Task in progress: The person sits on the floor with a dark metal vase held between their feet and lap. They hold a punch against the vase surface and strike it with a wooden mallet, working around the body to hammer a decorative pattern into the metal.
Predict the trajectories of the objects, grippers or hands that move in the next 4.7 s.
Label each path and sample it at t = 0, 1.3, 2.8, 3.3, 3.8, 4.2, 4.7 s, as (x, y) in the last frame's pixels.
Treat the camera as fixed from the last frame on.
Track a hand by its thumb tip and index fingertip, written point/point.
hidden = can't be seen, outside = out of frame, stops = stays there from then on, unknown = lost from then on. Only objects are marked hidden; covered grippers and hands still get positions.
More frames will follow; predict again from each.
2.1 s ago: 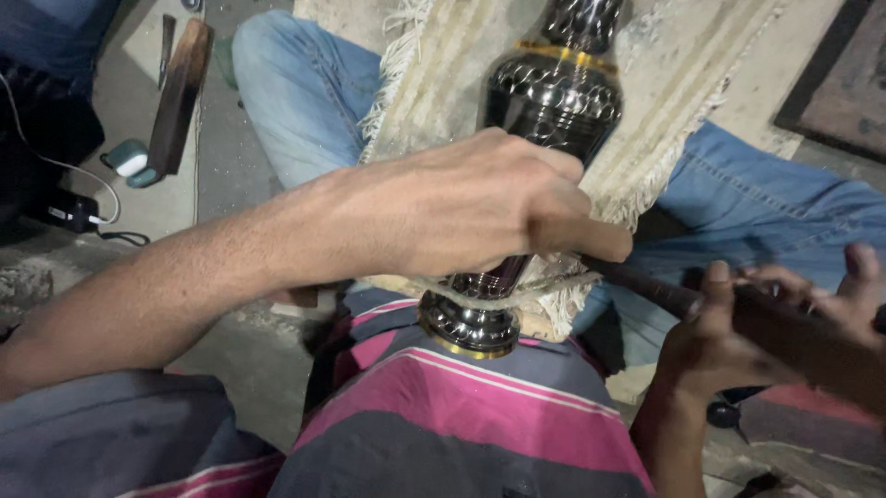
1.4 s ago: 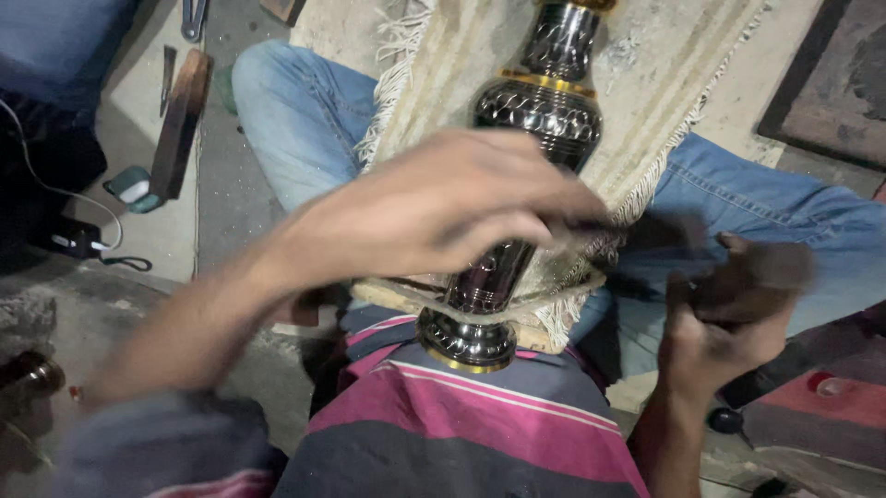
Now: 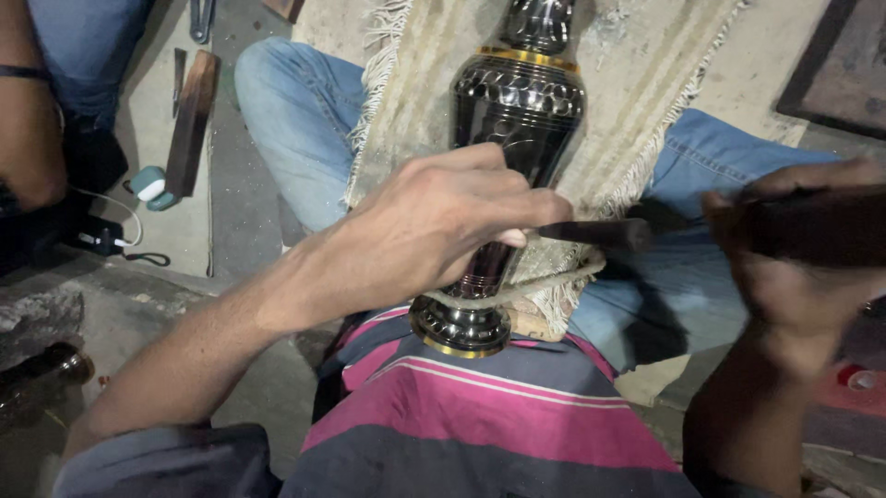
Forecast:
dark metal punch: (579, 232) hidden hidden (553, 198) (552, 214) (588, 218) (593, 271)
wooden mallet stick: (817, 228) (390, 195) hidden hidden (770, 186) (762, 205) (785, 294)
left hand: (512, 229)/(556, 216) (474, 246)/(462, 227) (464, 257)/(449, 260) (516, 232)/(527, 189) (528, 242)/(541, 191) (526, 245)/(571, 203) (512, 240)/(602, 241)
right hand: (723, 228)/(769, 206) (621, 193)/(646, 80) unknown

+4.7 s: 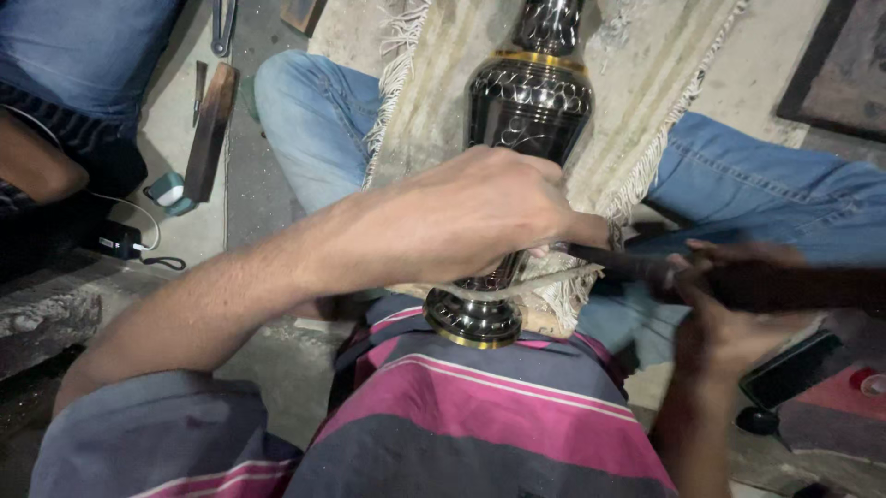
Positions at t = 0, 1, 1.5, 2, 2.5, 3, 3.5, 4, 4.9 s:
dark metal punch: (602, 259) (605, 240) (600, 256) (590, 255) (562, 219) (470, 229) (519, 222) (577, 215) (594, 270)
wooden mallet stick: (789, 286) (803, 325) (770, 294) (804, 303) (722, 201) (563, 148) (499, 192) (668, 121) (808, 309)
left hand: (524, 231)/(611, 229) (515, 232)/(599, 214) (521, 228)/(612, 228) (510, 224)/(603, 223) (515, 238)/(545, 203) (485, 237)/(487, 229) (484, 244)/(470, 226) (536, 243)/(558, 201) (524, 260)/(611, 251)
right hand: (689, 260)/(740, 254) (696, 290)/(738, 287) (709, 277)/(759, 273) (714, 269)/(788, 264) (744, 224)/(786, 192) (694, 216)/(686, 111) (591, 190)/(606, 78) (698, 197)/(731, 147) (678, 262)/(721, 263)

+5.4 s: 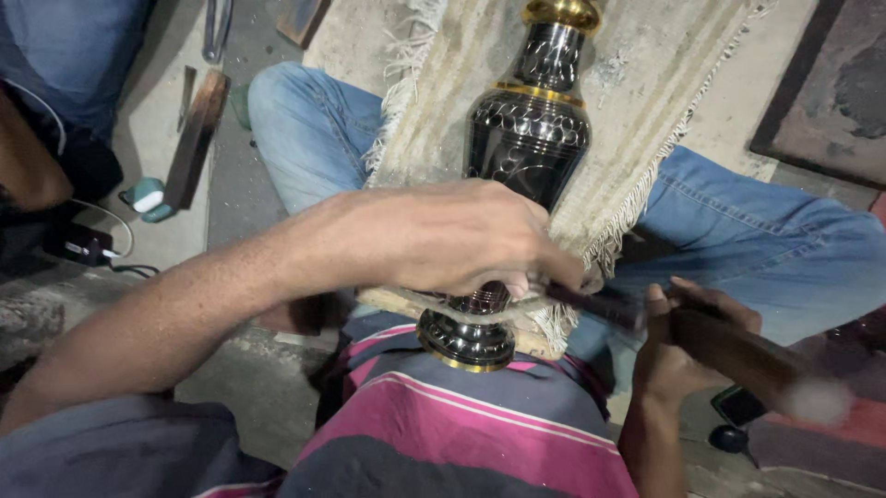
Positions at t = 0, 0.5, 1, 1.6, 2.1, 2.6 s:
dark metal punch: (581, 299) (578, 314) (573, 311) (567, 289) (507, 246) (450, 261)
wooden mallet stick: (748, 360) (796, 380) (791, 347) (817, 311) (820, 172) (483, 200)
left hand: (510, 272)/(592, 283) (532, 279)/(590, 290) (508, 274)/(577, 282) (470, 268)/(554, 255) (481, 265)/(488, 254) (472, 272)/(464, 267)
right hand: (658, 289)/(706, 299) (691, 296)/(745, 308) (704, 291)/(762, 288) (710, 263)/(765, 251) (674, 213)/(728, 124) (609, 231)/(584, 129)

